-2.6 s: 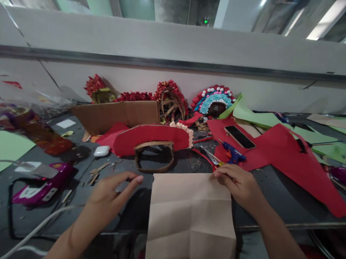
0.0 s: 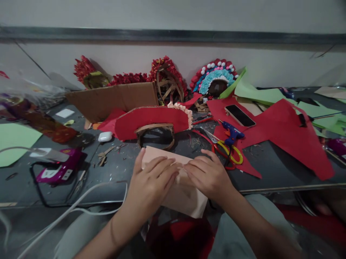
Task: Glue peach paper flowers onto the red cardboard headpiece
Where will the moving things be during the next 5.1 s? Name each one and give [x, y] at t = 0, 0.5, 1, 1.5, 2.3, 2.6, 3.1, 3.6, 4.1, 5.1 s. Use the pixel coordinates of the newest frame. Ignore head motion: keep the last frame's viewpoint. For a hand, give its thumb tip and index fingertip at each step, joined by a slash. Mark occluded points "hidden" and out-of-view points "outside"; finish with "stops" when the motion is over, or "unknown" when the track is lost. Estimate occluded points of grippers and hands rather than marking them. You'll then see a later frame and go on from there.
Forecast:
peach paper sheet: [177, 183] [189, 183] [188, 181] [182, 195] [170, 165] [180, 154] [185, 152] [183, 147] [179, 158] [183, 165]
left hand: [172, 171]/[178, 167] [166, 168]/[170, 170] [150, 160]/[151, 153] [169, 173]/[171, 176] [148, 152]/[148, 149] [149, 152]/[141, 144] [159, 162]/[157, 150] [156, 161]/[152, 148] [158, 162]/[160, 157] [183, 170]/[189, 167]
right hand: [188, 170]/[184, 168] [203, 165]/[198, 166] [202, 163]/[199, 163] [192, 172]/[189, 171] [196, 166]/[191, 156] [208, 159]/[204, 150] [212, 161]/[206, 153] [212, 157]/[210, 146] [210, 156]/[205, 156] [211, 163]/[204, 164]

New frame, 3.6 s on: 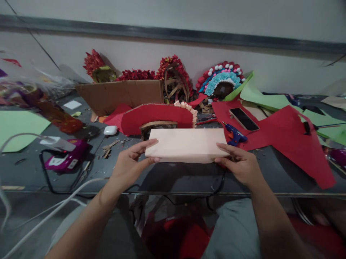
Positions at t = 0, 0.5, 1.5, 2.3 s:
peach paper sheet: [187, 145] [182, 155] [186, 162] [190, 145]
left hand: [160, 157]/[156, 143] [162, 158]/[164, 153] [186, 167]/[192, 165] [153, 155]/[154, 148]
right hand: [215, 157]/[213, 146] [213, 156]/[208, 155] [214, 163]/[206, 162] [231, 153]/[227, 155]

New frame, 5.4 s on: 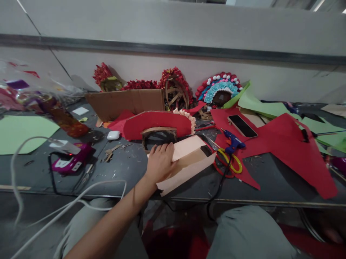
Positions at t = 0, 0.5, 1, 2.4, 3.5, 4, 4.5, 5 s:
peach paper sheet: [183, 163] [182, 165] [180, 158] [187, 155] [187, 172] [180, 169] [188, 179] [192, 166]
left hand: [177, 157]/[173, 144] [169, 152]/[168, 146] [150, 143]/[157, 148] [141, 158]/[141, 152] [185, 183]/[187, 180] [153, 163]/[158, 158] [180, 182]/[185, 182] [163, 157]/[165, 154]

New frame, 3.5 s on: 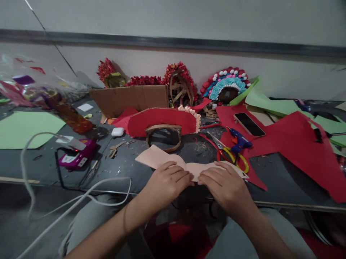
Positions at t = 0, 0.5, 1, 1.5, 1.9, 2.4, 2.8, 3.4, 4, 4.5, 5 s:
peach paper sheet: [192, 170] [184, 167] [193, 178] [198, 165] [204, 175] [201, 167] [202, 179] [197, 192] [194, 190] [191, 214] [202, 191]
left hand: [189, 182]/[192, 179] [158, 161]/[163, 156] [184, 181]/[190, 181] [168, 155]/[169, 152] [205, 197]/[192, 156] [170, 154]/[172, 155] [174, 160]/[166, 141] [174, 163]/[175, 154] [170, 159]/[172, 158] [189, 178]/[194, 174] [168, 160]/[170, 158]
right hand: [204, 179]/[198, 181] [229, 168]/[224, 169] [218, 177]/[213, 178] [223, 185]/[210, 175] [207, 178]/[200, 175] [236, 164]/[232, 157] [231, 169]/[232, 153] [232, 168]/[229, 159] [226, 172]/[223, 165] [212, 177]/[206, 175] [236, 167]/[232, 164]

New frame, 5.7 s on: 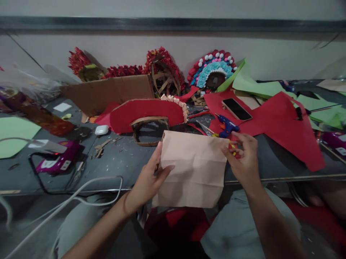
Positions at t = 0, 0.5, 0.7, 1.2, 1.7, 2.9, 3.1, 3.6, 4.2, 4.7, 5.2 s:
peach paper sheet: [191, 169] [190, 160] [186, 159] [175, 182] [195, 165] [189, 150] [186, 146] [181, 149] [190, 148] [183, 156] [169, 169]
left hand: [169, 168]/[160, 142] [160, 156]/[156, 143] [158, 155]/[155, 147] [181, 170]/[186, 163] [163, 157]/[172, 154] [164, 160]/[161, 147] [157, 152]/[159, 150] [173, 162]/[178, 161] [151, 150]/[154, 149] [134, 140]/[134, 142] [129, 151]/[130, 147]
right hand: [223, 147]/[232, 132] [221, 152]/[236, 131] [214, 157]/[214, 147] [198, 166]/[193, 166] [225, 152]/[222, 150] [216, 157]/[215, 148] [213, 157]/[211, 155] [208, 160]/[205, 159] [225, 157]/[223, 153] [208, 163]/[205, 154] [224, 169]/[208, 165]

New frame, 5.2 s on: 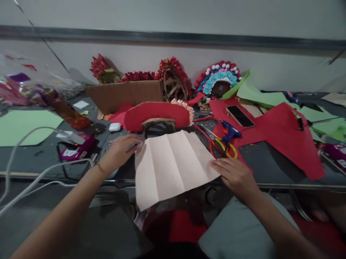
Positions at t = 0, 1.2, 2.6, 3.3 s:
peach paper sheet: [174, 165] [166, 154] [163, 155] [164, 156]
left hand: [139, 147]/[140, 143] [128, 167]/[127, 168] [146, 183]/[148, 166] [119, 191]/[125, 173]
right hand: [224, 169]/[210, 165] [207, 149]/[206, 151] [177, 181]/[176, 165] [195, 181]/[200, 163]

